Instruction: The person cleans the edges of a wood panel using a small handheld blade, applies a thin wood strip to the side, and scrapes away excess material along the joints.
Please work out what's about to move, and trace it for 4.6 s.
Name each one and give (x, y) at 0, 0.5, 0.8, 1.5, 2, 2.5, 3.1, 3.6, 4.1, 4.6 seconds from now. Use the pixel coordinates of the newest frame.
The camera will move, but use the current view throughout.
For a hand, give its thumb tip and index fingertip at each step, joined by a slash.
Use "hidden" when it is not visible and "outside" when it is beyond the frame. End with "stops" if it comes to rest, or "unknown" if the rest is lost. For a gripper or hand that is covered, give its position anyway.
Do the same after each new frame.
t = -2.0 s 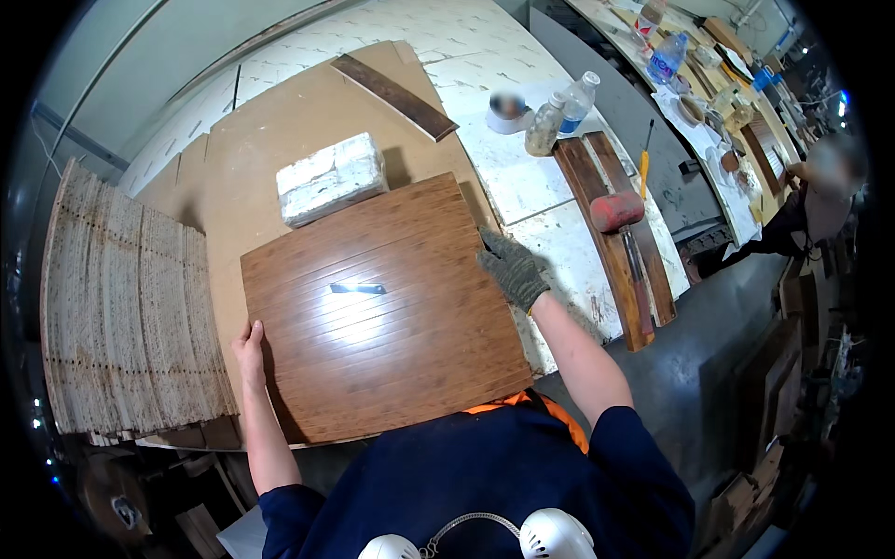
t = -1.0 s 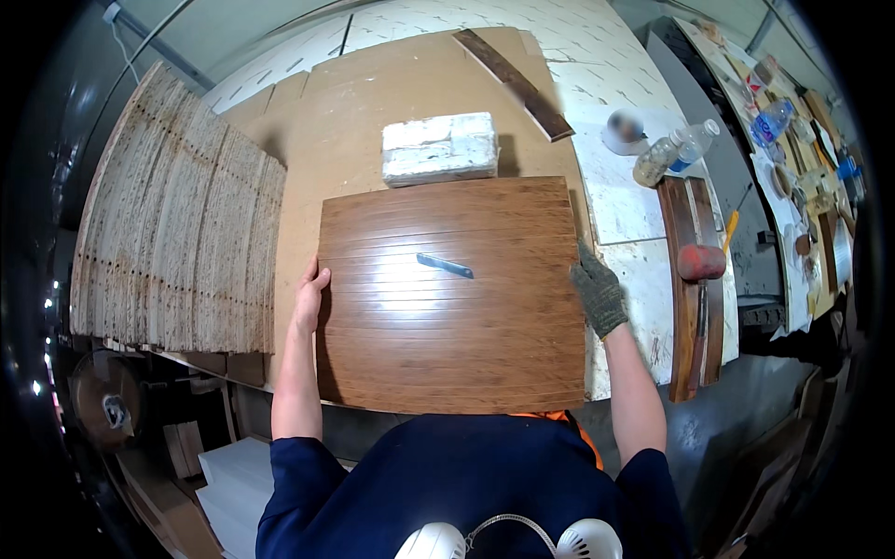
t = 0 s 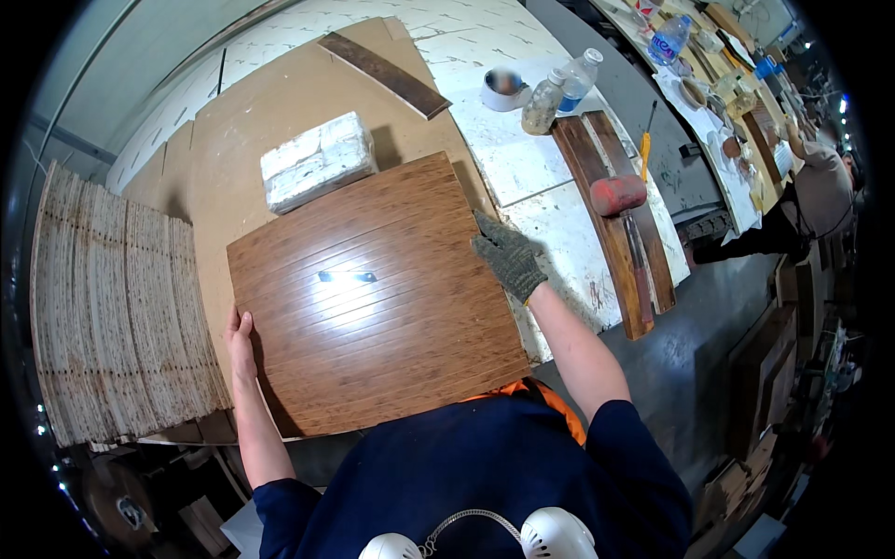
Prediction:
small metal blade: (347, 277) (347, 277) (347, 277) (347, 277) (352, 278) (350, 271) (476, 357) (521, 352) (513, 270) (506, 272)
left hand: (245, 312)/(237, 295) (246, 314)/(240, 297) (246, 314)/(239, 296) (246, 311)/(233, 297) (330, 277)/(332, 254) (330, 267)/(325, 258) (447, 344)/(438, 334) (486, 348)/(473, 350) (476, 303)/(489, 313) (479, 292)/(474, 296)
right hand: (471, 242)/(476, 215) (469, 243)/(474, 216) (469, 243)/(475, 215) (473, 238)/(481, 211) (531, 293)/(534, 272) (534, 320)/(537, 301) (514, 369)/(521, 339) (494, 355)/(483, 333) (508, 280)/(498, 274) (503, 279)/(489, 265)

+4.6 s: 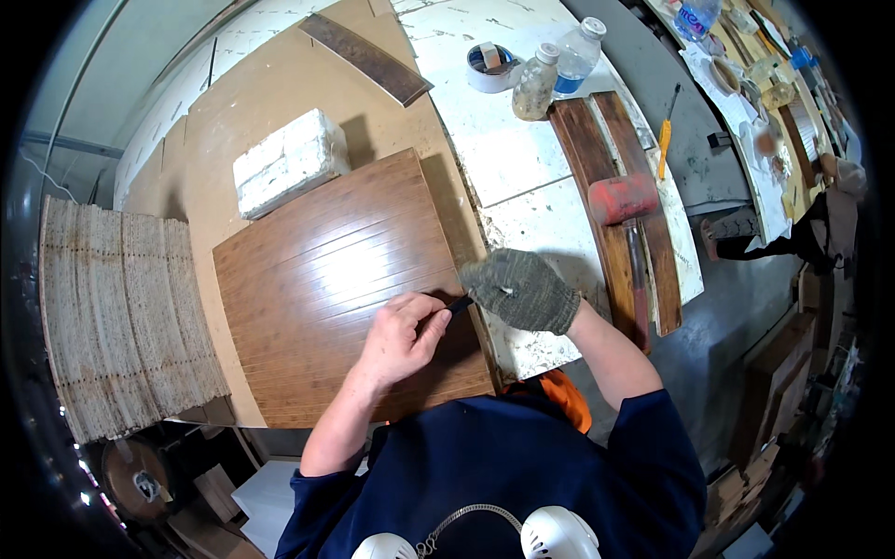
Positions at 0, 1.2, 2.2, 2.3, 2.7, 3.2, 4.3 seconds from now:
small metal blade: (461, 302) (429, 152) (427, 155) (429, 157) (426, 173) (430, 200) hidden
left hand: (444, 310)/(441, 312) (370, 188)/(365, 167) unknown
right hand: (475, 295)/(460, 279) (454, 148)/(428, 140) (450, 159)/(424, 150) (452, 164)/(424, 154) (456, 181)/(422, 174) (468, 211)/(434, 200) (460, 273)/(429, 257)

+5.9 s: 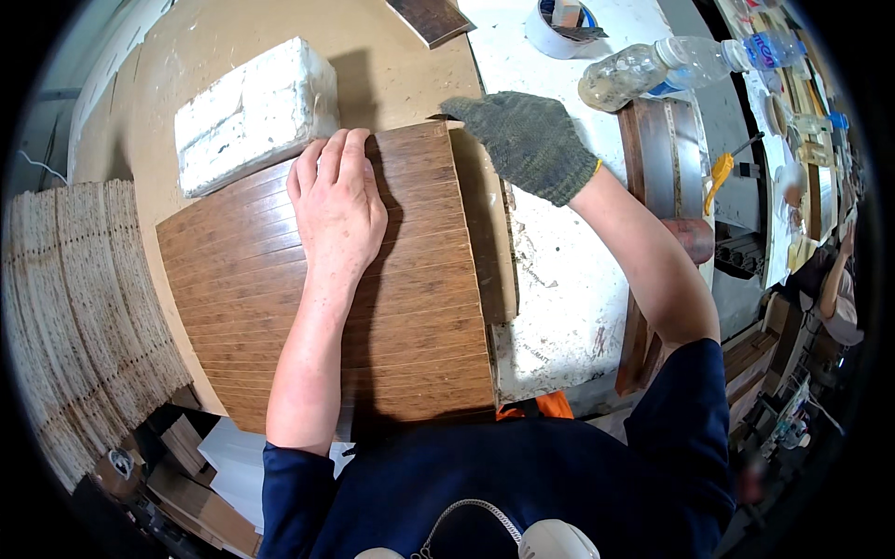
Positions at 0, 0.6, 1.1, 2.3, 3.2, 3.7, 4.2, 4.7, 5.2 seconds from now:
small metal blade: (442, 116) (449, 223) hidden hidden hidden hidden hidden hidden hidden
right hand: (488, 128)/(449, 102) (486, 231)/(446, 207) (511, 307)/(484, 277) (547, 377)/(528, 358) (524, 355)/(504, 339) (513, 435)/(492, 429) (502, 358)/(473, 346) (513, 412)/(494, 405) (504, 411)/(493, 395)

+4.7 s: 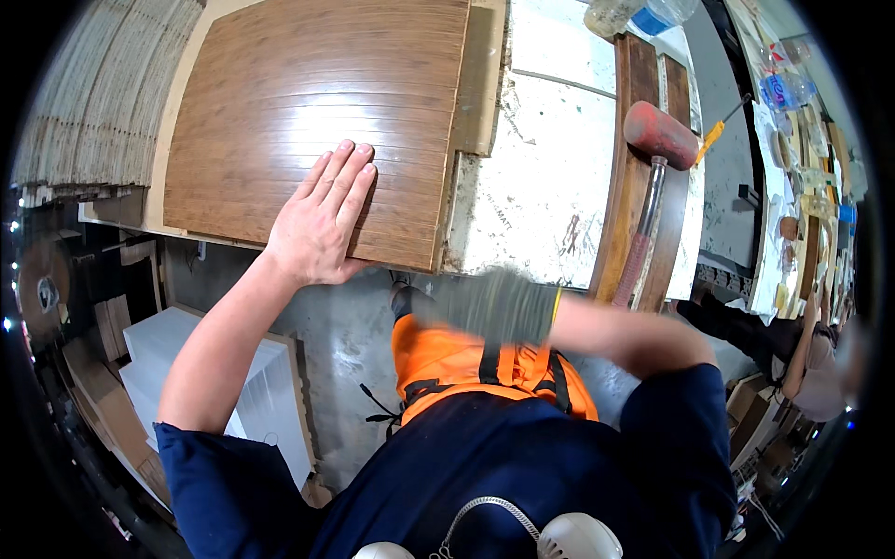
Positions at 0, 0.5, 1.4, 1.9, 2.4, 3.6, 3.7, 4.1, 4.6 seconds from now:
small metal blade: hidden hidden hidden hidden (438, 215) (469, 15) stops
right hand: (452, 311)/(433, 291) (443, 275)/(436, 249) (448, 260)/(418, 227) (454, 307)/(424, 286) (459, 250)/(440, 212) (500, 31)/(478, 11) stops

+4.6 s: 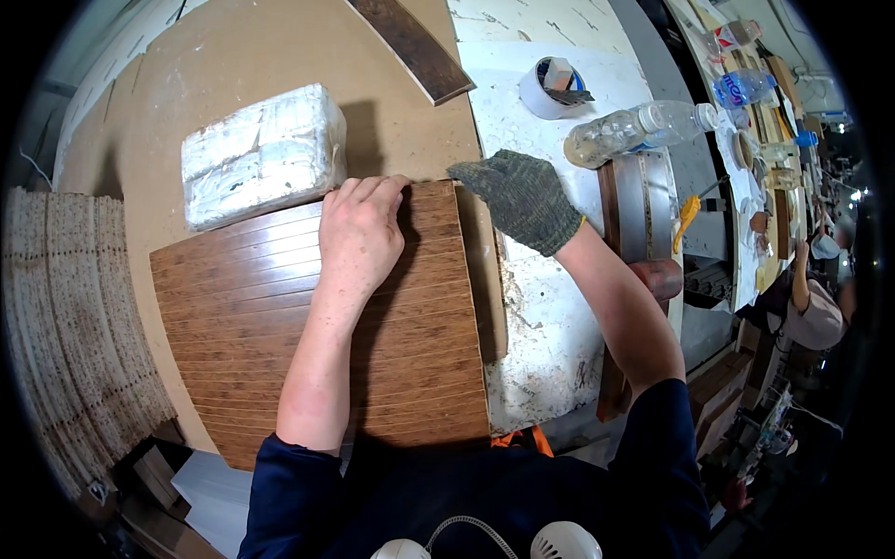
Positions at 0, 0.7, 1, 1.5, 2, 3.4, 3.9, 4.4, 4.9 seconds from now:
right hand: (489, 188)/(456, 169) (488, 271)/(452, 253) (496, 300)/(461, 283) (490, 194)/(465, 172) (486, 192)/(456, 169) (507, 415)/(475, 401) (515, 439)/(488, 426) (492, 196)/(464, 169) (494, 288)/(464, 274)

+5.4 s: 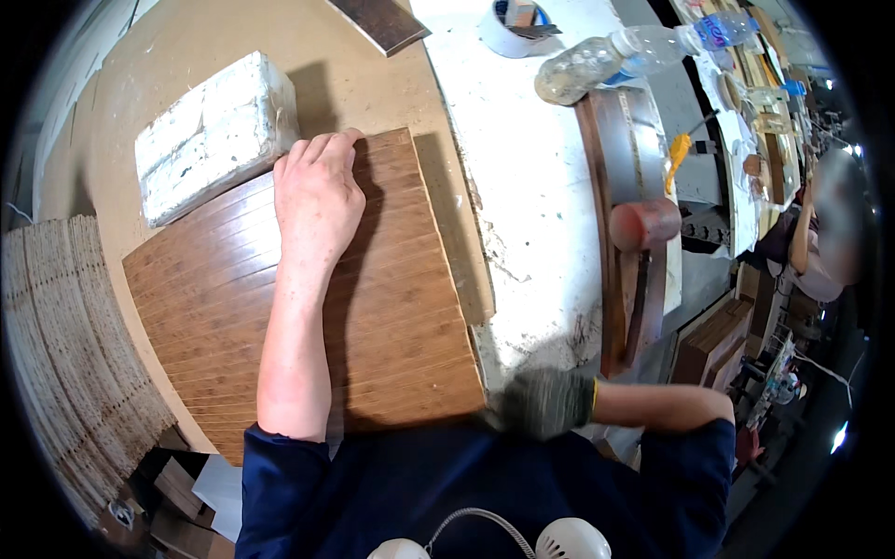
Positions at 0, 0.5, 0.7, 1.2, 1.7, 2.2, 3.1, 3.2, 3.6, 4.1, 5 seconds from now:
small metal blade: hidden hidden hidden (441, 288) hidden hidden hidden hidden (540, 297) (517, 225) (380, 124)
left hand: (342, 154)/(352, 137) (424, 401)/(413, 342) (425, 442)/(385, 391) (401, 420)/(379, 375) (398, 423)/(380, 377) (402, 421)/(385, 376) (405, 422)/(387, 379) (405, 421)/(389, 377) (405, 418)/(380, 371) (424, 428)/(388, 377) (340, 140)/(338, 148)
right hand: (500, 398)/(475, 383) (537, 333)/(521, 316) (508, 303)/(492, 283) (480, 298)/(447, 275) (477, 322)/(444, 309) (520, 433)/(501, 436) (499, 392)/(484, 386) (510, 406)/(493, 404) (545, 312)/(536, 290) (519, 245)/(512, 218) (403, 143)/(394, 126)

